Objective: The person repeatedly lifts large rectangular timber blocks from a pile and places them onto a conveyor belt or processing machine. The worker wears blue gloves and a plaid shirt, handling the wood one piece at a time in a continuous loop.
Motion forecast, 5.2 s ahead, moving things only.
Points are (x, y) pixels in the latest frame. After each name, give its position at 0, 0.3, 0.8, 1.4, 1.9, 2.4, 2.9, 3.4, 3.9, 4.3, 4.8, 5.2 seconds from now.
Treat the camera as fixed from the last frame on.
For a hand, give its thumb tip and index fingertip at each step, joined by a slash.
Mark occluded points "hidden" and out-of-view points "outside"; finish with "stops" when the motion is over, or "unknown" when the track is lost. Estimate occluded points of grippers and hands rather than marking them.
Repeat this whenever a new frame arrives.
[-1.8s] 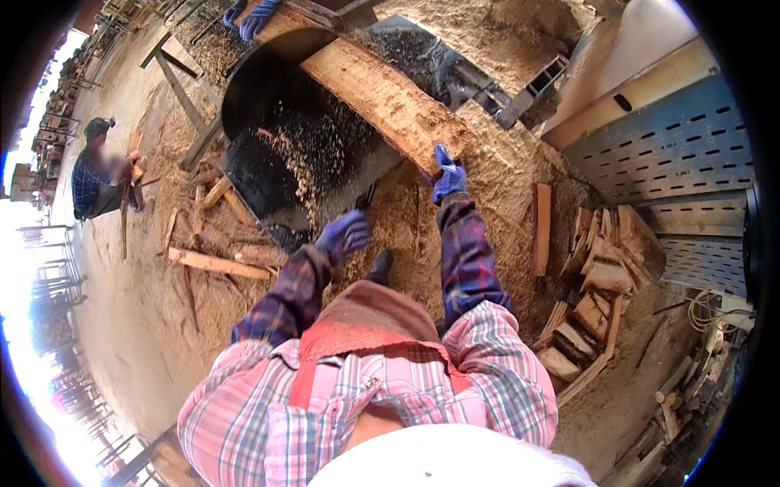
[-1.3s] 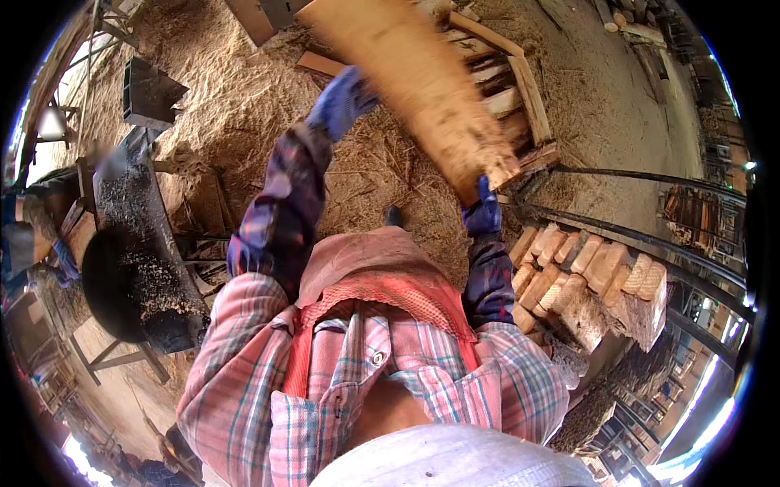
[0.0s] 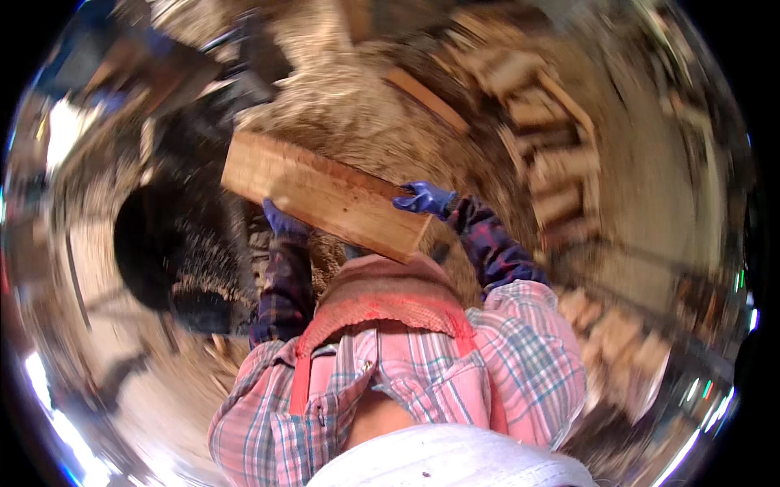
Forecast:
wide sawn wood plank: (324, 195) (493, 140) (550, 140) (550, 140) (550, 140) (562, 152) (582, 172) (573, 172) (573, 172) (573, 172) hidden hidden
smooth orange wood plank: (565, 102) (565, 102) (565, 102) (568, 110) (553, 94) (532, 100) (532, 100) (532, 100) (532, 100) (532, 100) hidden hidden
narrow orange wood plank: (428, 100) (428, 100) (428, 100) (428, 100) (428, 100) (428, 100) (428, 100) (428, 100) (439, 109) (445, 105) (552, 76) hidden
left hand: (280, 194)/(303, 181) (501, 104)/(510, 105) (483, 108)/(483, 117) (548, 82)/(541, 85) (557, 85)/(551, 83) (520, 125)/(513, 128) (582, 126)/(578, 120) (560, 122)/(554, 112) (453, 162)/(449, 165) (434, 159)/(433, 162) (420, 188)/(424, 194) (317, 231)/(328, 222)
right hand: (399, 203)/(398, 195) (548, 222)/(541, 217) (536, 204)/(530, 210) (585, 159)/(581, 157) (584, 161)/(578, 157) (599, 149)/(601, 148) (619, 159)/(625, 156) (560, 196)/(558, 196) (453, 128)/(466, 121) (459, 145)/(459, 146) (537, 119)/(529, 122) (337, 161)/(331, 159)

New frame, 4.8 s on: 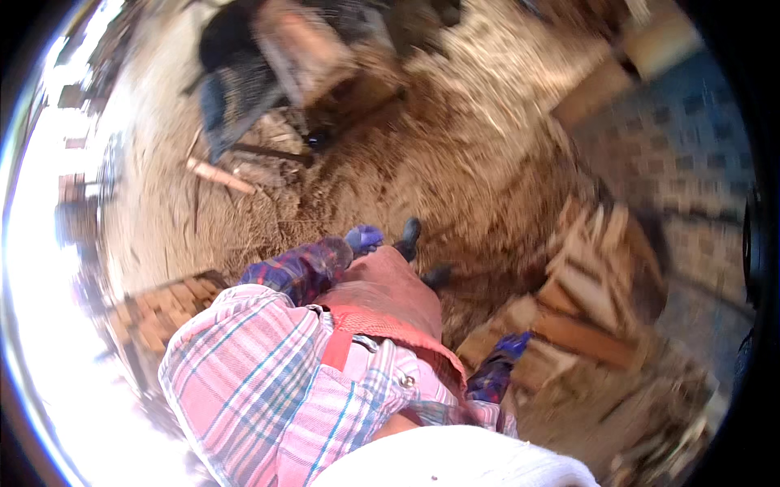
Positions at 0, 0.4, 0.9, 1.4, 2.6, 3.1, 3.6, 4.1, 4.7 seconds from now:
narrow orange wood plank: (583, 337) hidden hidden hidden hidden (495, 252) stops
rough bark-covered slab: (305, 51) (305, 51) (305, 51) (260, 114) (280, 369) (282, 369) stops
dark reddish bark slab: hidden outside outside (308, 66) (331, 406) (316, 400) (296, 392) (270, 381) (270, 381)
orange-streaked bark slab: hidden hidden hidden hidden hidden (196, 37) (180, 69) (182, 247) hidden
left hand: (378, 237)/(378, 243) (289, 167)/(308, 170) (281, 120)/(302, 122) (260, 164)/(280, 161) (291, 311)/(311, 310) (210, 155)/(214, 160) (183, 124)/(190, 125) (241, 125)/(268, 146) (209, 140)/(210, 148)
right hand: (528, 333)/(522, 325) (329, 149)/(330, 143) outside (328, 66)/(340, 61) (329, 420)/(332, 412) (275, 141)/(288, 139) (230, 89)/(236, 81) (252, 326)/(268, 322) (282, 164)/(291, 171)

